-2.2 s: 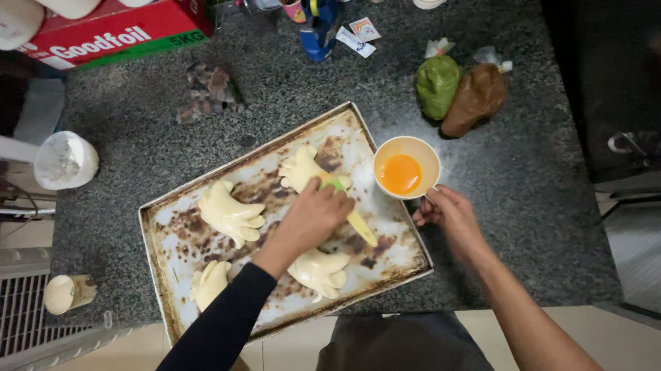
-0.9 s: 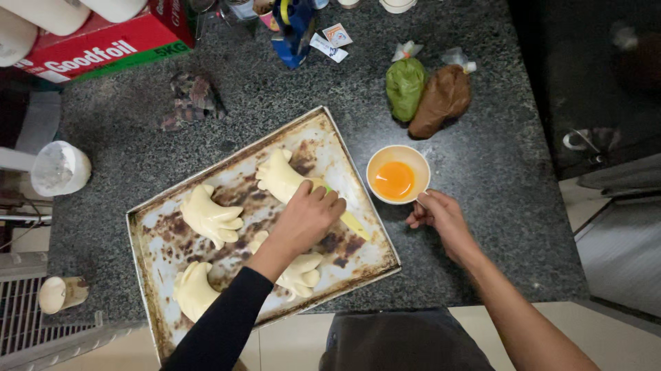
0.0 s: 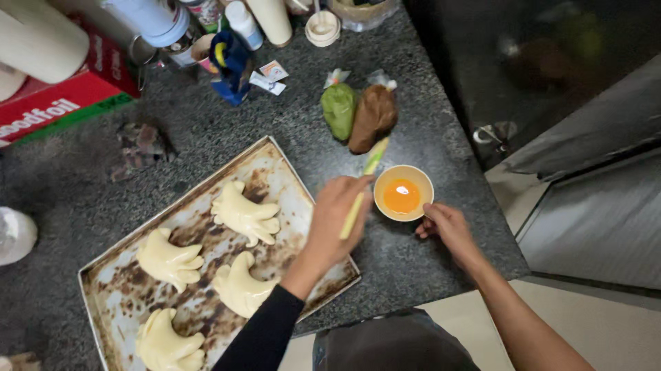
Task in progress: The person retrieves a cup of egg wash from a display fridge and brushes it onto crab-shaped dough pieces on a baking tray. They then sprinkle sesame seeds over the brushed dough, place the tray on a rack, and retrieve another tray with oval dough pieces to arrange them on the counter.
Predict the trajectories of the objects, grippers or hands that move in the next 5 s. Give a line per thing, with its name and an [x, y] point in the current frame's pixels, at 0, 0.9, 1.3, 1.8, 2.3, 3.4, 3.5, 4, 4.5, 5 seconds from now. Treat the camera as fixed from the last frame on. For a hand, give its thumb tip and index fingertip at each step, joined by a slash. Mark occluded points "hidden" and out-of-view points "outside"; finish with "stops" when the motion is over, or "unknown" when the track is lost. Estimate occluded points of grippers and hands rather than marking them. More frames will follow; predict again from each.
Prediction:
yellow and green pastry brush: [362, 188] [410, 194] stops
green bowl of chocolate: hidden outside outside outside outside [73, 143] stops
small light blue bucket of sesame seeds: [153, 15] [153, 15] [153, 15] [153, 15] [153, 15] [153, 15] [153, 15] outside outside [260, 124]
round light blue lid: hidden hidden hidden hidden hidden outside outside outside outside [212, 111]
left hand: [369, 199]/[371, 178] [356, 194]/[379, 161] [155, 82]/[136, 61] outside [57, 1]/[74, 6] [68, 159]/[75, 169] [64, 123]/[70, 129] outside/[121, 10] [78, 1]/[83, 4] [219, 138]/[224, 137]
right hand: [428, 205]/[427, 222] [433, 134]/[437, 135] [276, 66]/[274, 65] [197, 28]/[198, 37] [206, 44]/[205, 53] [166, 73]/[166, 82] [166, 68]/[167, 78] [193, 55]/[194, 65] [235, 56]/[233, 67] [355, 99]/[348, 102]

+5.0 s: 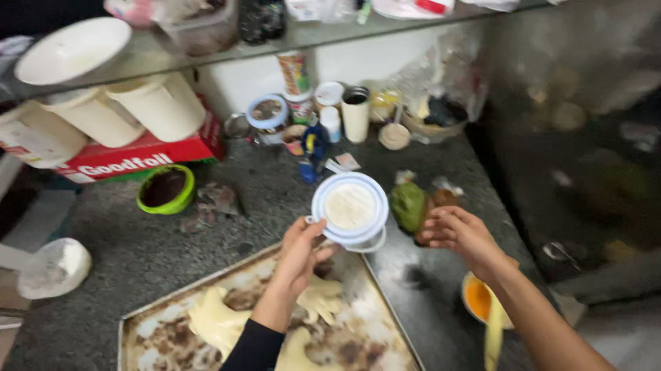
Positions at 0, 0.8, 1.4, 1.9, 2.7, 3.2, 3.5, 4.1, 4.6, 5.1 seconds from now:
small light blue bucket of sesame seeds: [352, 216] [425, 278] [423, 276] [421, 281] [433, 229] [345, 285] [304, 333] [259, 359] stops
round light blue lid: [350, 207] [432, 274] [432, 242] [375, 176] [371, 182] stops
left hand: [322, 223]/[323, 222] [400, 281]/[388, 273] [389, 259]/[398, 242] [365, 191]/[360, 185] [325, 219]/[331, 213] [280, 321]/[280, 331] [294, 350]/[294, 348] outside outside outside
right hand: [444, 214]/[434, 214] [457, 256]/[448, 254] [466, 247]/[454, 257] [445, 273]/[459, 280] [469, 223]/[484, 235] [373, 266]/[387, 273] [321, 308]/[337, 308] [277, 332]/[290, 333] [273, 336]/[287, 336] [278, 339]/[293, 340]

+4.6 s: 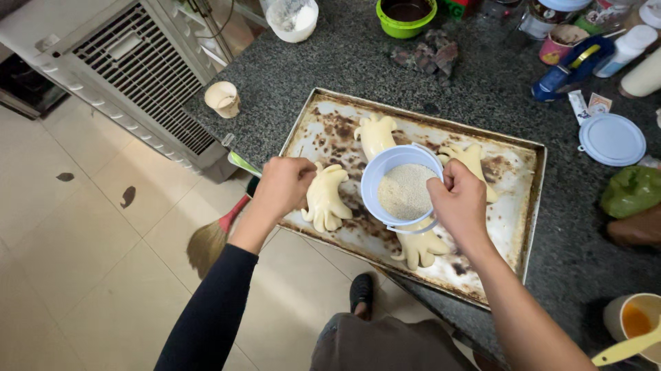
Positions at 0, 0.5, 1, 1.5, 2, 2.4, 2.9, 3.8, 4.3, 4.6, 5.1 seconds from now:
small light blue bucket of sesame seeds: [403, 187] [404, 190] [403, 190] [401, 191] [423, 177] [440, 180] [455, 192] [510, 235] [534, 245] [531, 246] [518, 241]
left hand: [314, 173]/[314, 169] [304, 175]/[308, 172] [356, 170]/[361, 162] [387, 200]/[386, 203] [374, 112]/[379, 106] [361, 106]/[367, 104] [390, 115]/[394, 112] [496, 187]/[501, 186] [462, 148]/[466, 144] [463, 158]/[473, 156] [504, 249]/[508, 240]
right hand: [435, 181]/[447, 190] [436, 186]/[449, 197] [436, 188]/[448, 199] [435, 188]/[445, 199] [457, 180]/[464, 194] [475, 188]/[483, 203] [493, 201]/[503, 218] [550, 245]/[559, 261] [573, 259]/[584, 278] [572, 262]/[583, 280] [553, 251]/[564, 269]

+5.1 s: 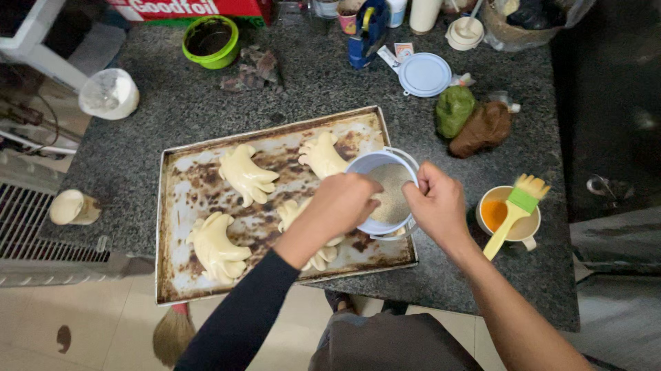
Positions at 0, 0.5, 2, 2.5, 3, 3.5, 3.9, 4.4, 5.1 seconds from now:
small light blue bucket of sesame seeds: [382, 192] [376, 215] [404, 205] [448, 165] [454, 157] [443, 166] stops
baking tray with crab-shaped dough: [281, 204] [281, 204] [281, 204] [281, 204] [281, 204] [281, 204] [281, 204] [318, 183] [287, 202]
left hand: [374, 205]/[375, 196] [370, 223]/[370, 217] [299, 223]/[301, 224] [384, 176]/[385, 171] [443, 153]/[441, 151] [406, 168]/[406, 159] [223, 196]/[221, 188] [180, 199]/[176, 198] [157, 216]/[161, 218]
right hand: [411, 184]/[425, 194] [401, 199]/[416, 206] [433, 195]/[447, 204] [457, 176]/[462, 182] [456, 172]/[454, 179] [420, 151]/[415, 172] [331, 155]/[338, 175] [304, 206]/[314, 234] [310, 281]/[316, 274]

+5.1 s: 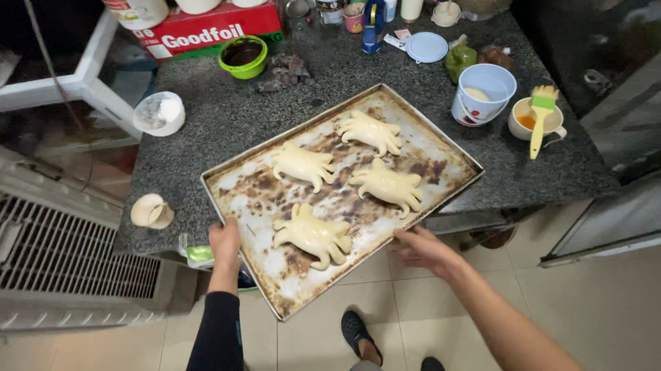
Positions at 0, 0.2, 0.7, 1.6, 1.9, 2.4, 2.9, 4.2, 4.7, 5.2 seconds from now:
baking tray with crab-shaped dough: [339, 191] [332, 207] [337, 242] outside outside outside outside outside outside outside
left hand: [231, 218]/[231, 223] [225, 242]/[229, 253] [214, 329]/[229, 330] [551, 323]/[537, 296] outside outside outside outside outside outside
right hand: [397, 233]/[395, 232] [396, 237]/[392, 229] [427, 265]/[421, 256] outside outside unknown

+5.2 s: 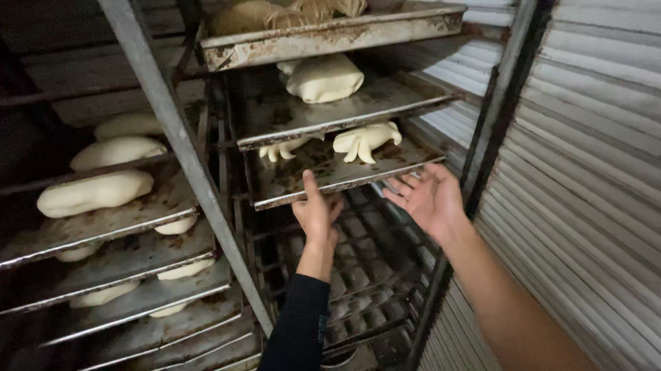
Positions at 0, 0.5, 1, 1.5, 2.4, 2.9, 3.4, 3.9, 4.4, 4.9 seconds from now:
baking tray with crab-shaped dough: [336, 155] [359, 152] [359, 152] [359, 152] [359, 152] [359, 152] [359, 152] [359, 152] hidden hidden
baking tray with oval dough pieces: [139, 296] [139, 296] [139, 296] [139, 296] [263, 295] [248, 295] [229, 332] outside outside outside
left hand: [308, 176]/[311, 180] [340, 175]/[344, 194] [404, 275]/[380, 239] [267, 331]/[257, 328] [256, 308]/[260, 308] [246, 325]/[246, 320] outside outside outside unknown
right hand: [428, 164]/[404, 161] [421, 189]/[414, 189] [383, 206]/[351, 234] [346, 250]/[333, 264] [334, 285]/[325, 292] [336, 288]/[325, 297] [328, 297]/[318, 308] [310, 333]/[306, 339] [242, 358]/outside outside

